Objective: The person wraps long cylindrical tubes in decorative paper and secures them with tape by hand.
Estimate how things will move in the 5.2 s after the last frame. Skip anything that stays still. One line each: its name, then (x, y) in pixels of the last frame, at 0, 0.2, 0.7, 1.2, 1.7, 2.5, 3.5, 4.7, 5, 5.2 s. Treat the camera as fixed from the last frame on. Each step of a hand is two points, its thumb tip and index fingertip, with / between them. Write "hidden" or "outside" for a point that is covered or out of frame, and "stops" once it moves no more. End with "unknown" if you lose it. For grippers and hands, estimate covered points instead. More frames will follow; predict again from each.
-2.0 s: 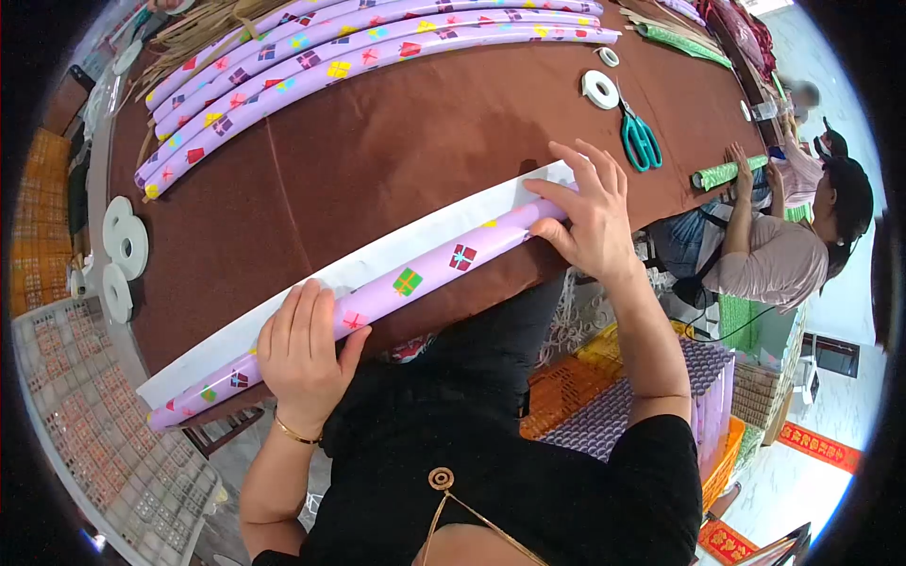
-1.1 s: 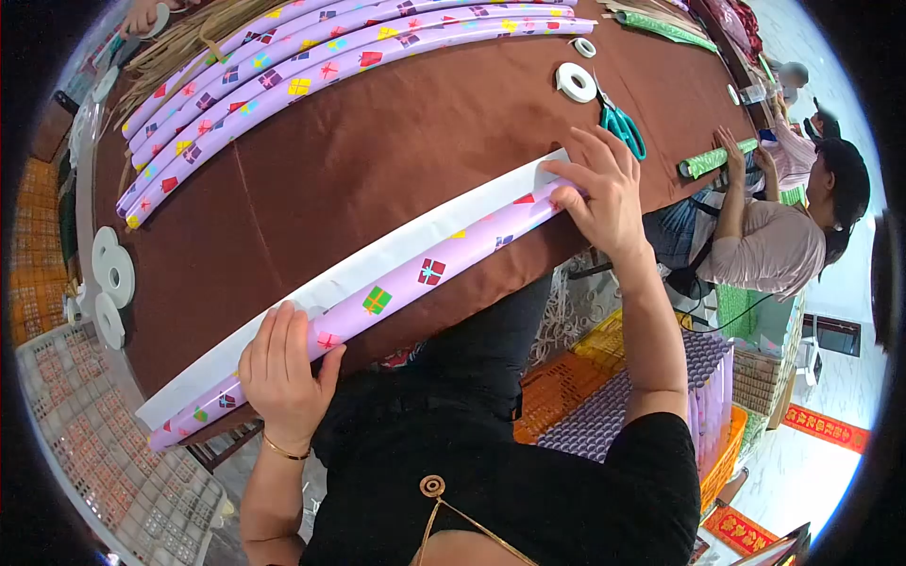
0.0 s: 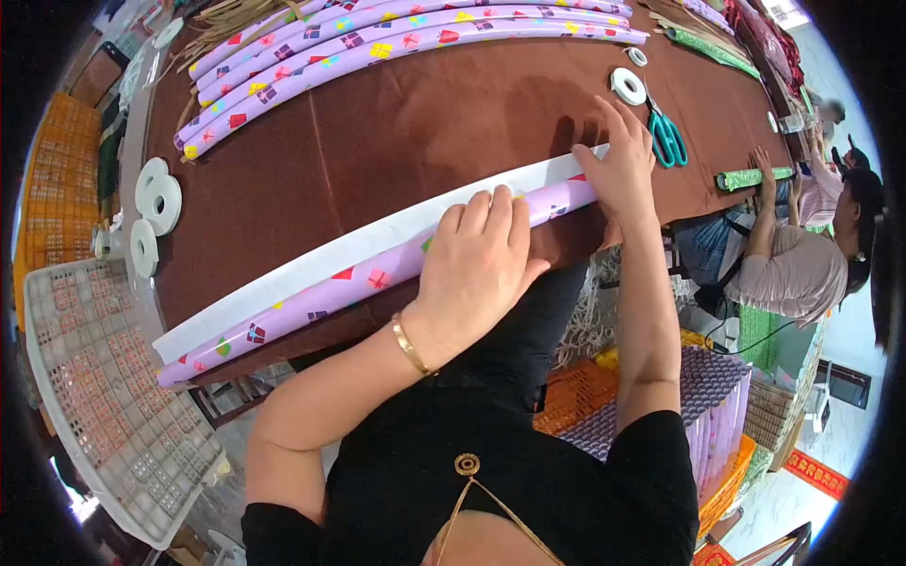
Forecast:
tube in purple gift-print wrapping paper: (413, 256) (407, 264) (416, 252) (438, 234) (397, 274) (392, 280) (416, 258) stops
teal-handled scissors: (661, 127) (661, 127) (661, 124) (673, 123) (579, 219) (559, 233) stops
left hand: (534, 269)/(522, 205) (524, 253)/(506, 190) (490, 258)/(491, 208) (483, 246)/(486, 203) (487, 259)/(492, 226) (480, 258)/(495, 231) (495, 164)/(508, 111) (500, 177)/(519, 138) stops
right hand: (583, 148)/(601, 98) (583, 152)/(581, 116) (674, 132)/(681, 124) (675, 139)/(692, 148) (588, 245)/(612, 219) (566, 250)/(597, 245) (564, 255)/(591, 250) (571, 260)/(596, 257) (568, 259)/(595, 252) (569, 256)/(595, 248)

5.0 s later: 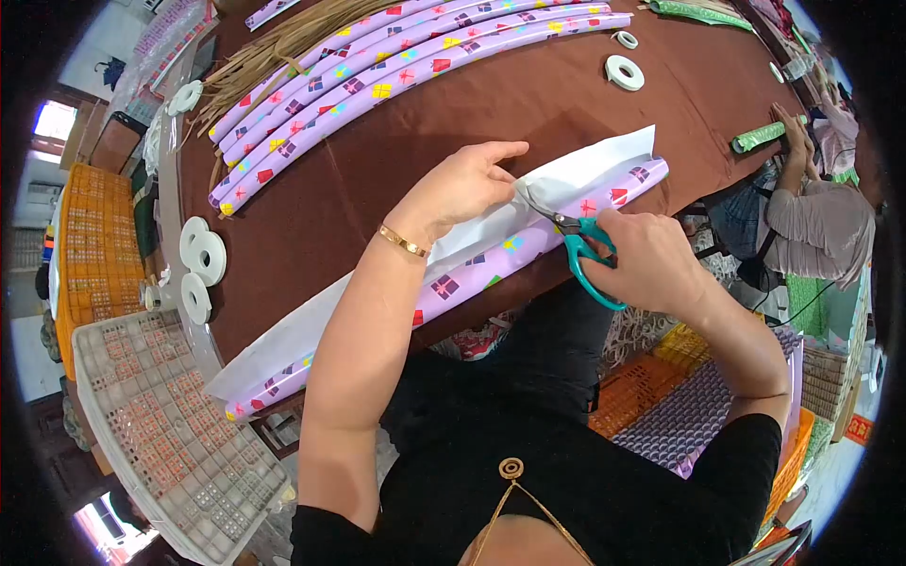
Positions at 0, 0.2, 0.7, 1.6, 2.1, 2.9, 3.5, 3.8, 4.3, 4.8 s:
tube in purple gift-print wrapping paper: (452, 277) (451, 276) (452, 277) (438, 280) (450, 278) (451, 280) (439, 278) (436, 279) (426, 288) (424, 293)
teal-handled scissors: (578, 235) (579, 234) (586, 235) (587, 238) (538, 89) (525, 92) (525, 92) (520, 92) (536, 78) (512, 276)
left hand: (513, 195)/(524, 150) (514, 196)/(524, 152) (512, 195)/(521, 153) (509, 182)/(524, 146) (513, 183)/(526, 138) (504, 169)/(498, 144) (435, 220)/(443, 176) (429, 219)/(438, 171) (416, 232)/(439, 177) (419, 227)/(442, 176)
right hand: (589, 258)/(615, 247) (590, 256)/(615, 243) (591, 250)/(612, 240) (626, 241)/(592, 269) (558, 107)/(552, 78) (542, 164)/(550, 162) (539, 166)/(539, 160) (537, 130)/(534, 122) (545, 110)/(553, 91) (528, 303)/(542, 267)

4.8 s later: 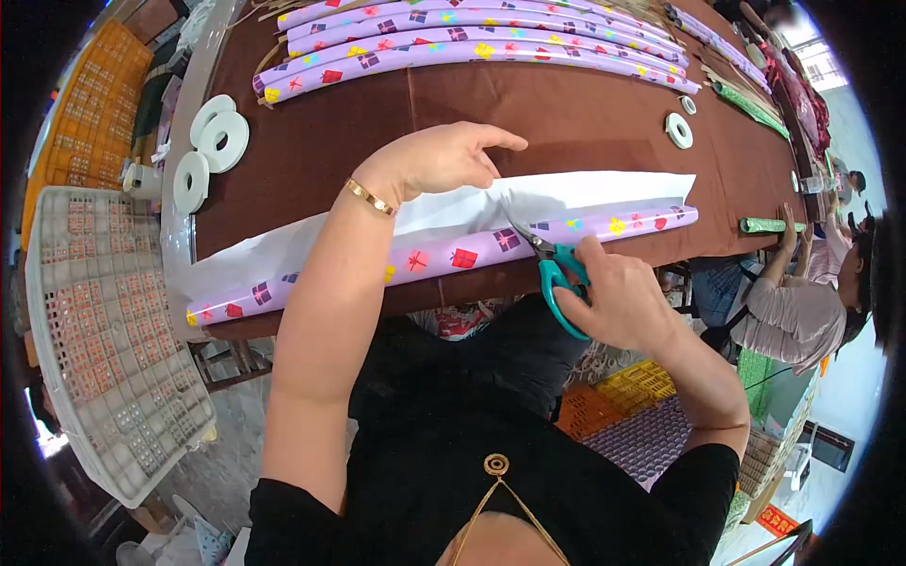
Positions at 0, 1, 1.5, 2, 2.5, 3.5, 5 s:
tube in purple gift-print wrapping paper: (464, 250) (463, 254) (463, 251) (461, 250) (460, 250) (456, 248) (437, 251)
teal-handled scissors: (553, 262) (556, 257) (552, 255) (554, 251) (567, 246) (594, 205) (519, 255)
left hand: (490, 184)/(520, 149) (492, 183)/(522, 150) (494, 186)/(519, 148) (489, 187)/(515, 150) (490, 184)/(516, 152) (484, 181)/(505, 140) (442, 203)/(481, 148)
right hand: (566, 289)/(587, 261) (565, 282)/(585, 261) (562, 281)/(582, 261) (563, 274)/(581, 255) (577, 261)/(573, 264) (590, 228)/(600, 220) (526, 278)/(549, 261)

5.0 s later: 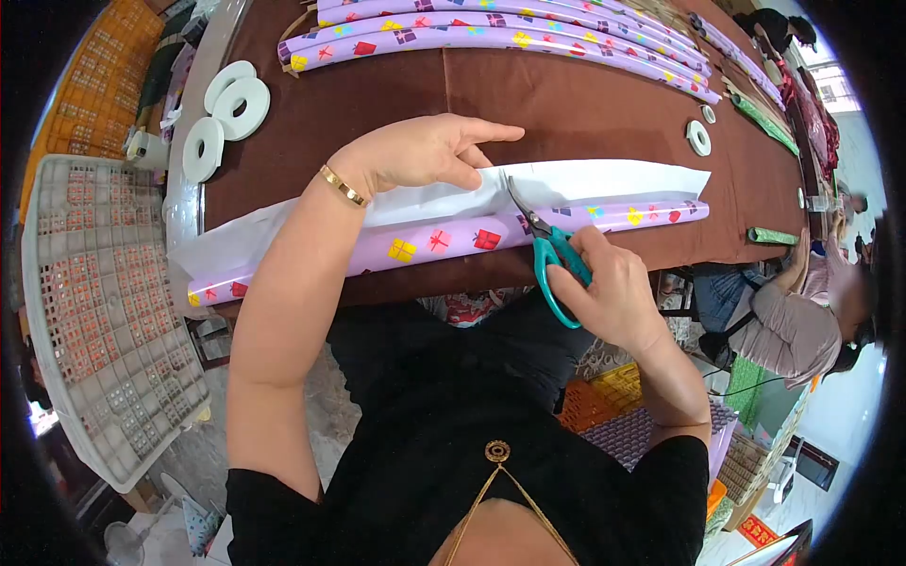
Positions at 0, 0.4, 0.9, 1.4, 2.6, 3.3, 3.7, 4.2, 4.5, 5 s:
tube in purple gift-print wrapping paper: (467, 235) (470, 232) (474, 231) (485, 213) (491, 218) (493, 215) (492, 214) (482, 214) (481, 213) (497, 217)
teal-handled scissors: (548, 245) (558, 243) (640, 247) (618, 220) (619, 228) (615, 222) (653, 212) (636, 175) (634, 172) (642, 175)
left hand: (478, 186)/(517, 135) (478, 189)/(520, 139) (471, 181)/(512, 137) (549, 166)/(556, 130) (564, 166)/(587, 131) (565, 173)/(581, 137) (561, 170)/(582, 134) (571, 152)/(574, 123) (464, 162)/(471, 127) (378, 252)/(404, 138)
right hand: (556, 268)/(578, 252) (575, 260)/(583, 251) (689, 269)/(611, 261) (614, 247)/(634, 233) (627, 253)/(650, 241) (621, 244)/(641, 233) (658, 227)/(639, 226) (636, 190)/(652, 196) (636, 184)/(652, 192) (647, 189)/(653, 194)

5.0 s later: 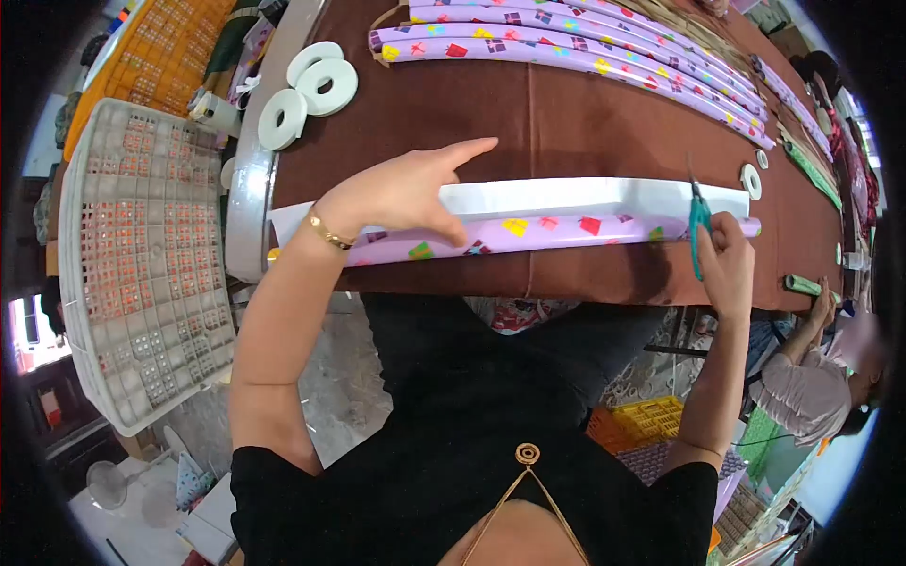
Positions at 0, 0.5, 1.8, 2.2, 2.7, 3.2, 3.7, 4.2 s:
tube in purple gift-print wrapping paper: (569, 229) (585, 230) (578, 233) (584, 229) stops
teal-handled scissors: (698, 211) (611, 263) (591, 257) (621, 256) (643, 234) (633, 250) (577, 262) (568, 257)
left hand: (455, 244)/(491, 142) (545, 187)/(574, 139) (538, 192)/(564, 139) (535, 193)/(565, 143) (545, 189)/(572, 142) (505, 172)/(529, 133) (501, 183)/(533, 134) (503, 185)/(537, 137)
right hand: (701, 224)/(706, 230) (617, 297)/(635, 265) (600, 283)/(613, 268) (618, 274)/(613, 275) (646, 248)/(641, 253) (640, 273)/(646, 267) (594, 290)/(609, 273) (584, 282)/(600, 268)

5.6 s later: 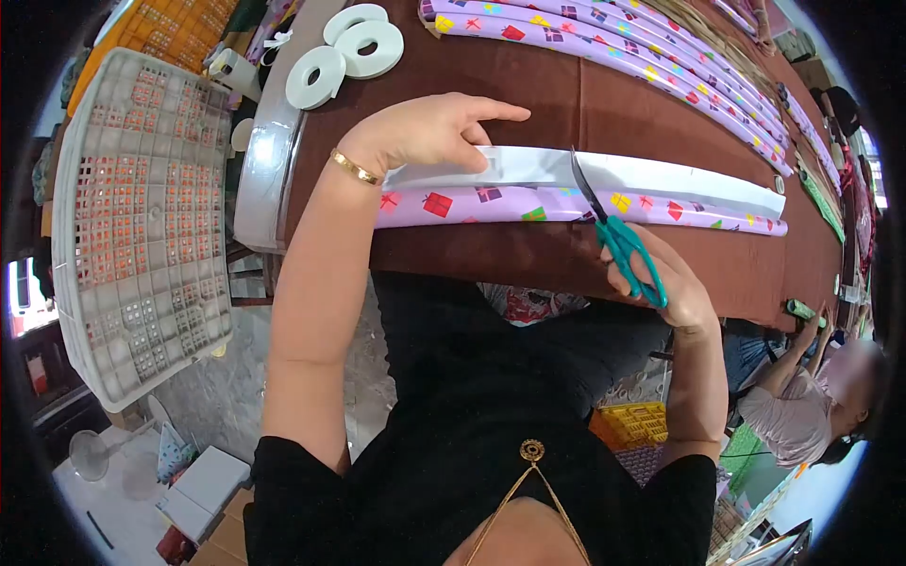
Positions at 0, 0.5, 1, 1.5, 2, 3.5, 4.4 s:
teal-handled scissors: (613, 233) (611, 222) (530, 229) (521, 220) (640, 174) (797, 240) (797, 240)
left hand: (477, 167)/(522, 117) (481, 156)/(522, 103) (471, 141)/(509, 97) (473, 139)/(508, 99) (474, 143)/(501, 102) (542, 231)/(551, 171) (567, 234)/(560, 158)
right hand: (621, 252)/(605, 255) (637, 223)/(593, 236) (547, 261)/(561, 249) (540, 252)/(550, 239) (659, 201)/(616, 189) (683, 200)/(685, 178) (568, 200)/(580, 161)

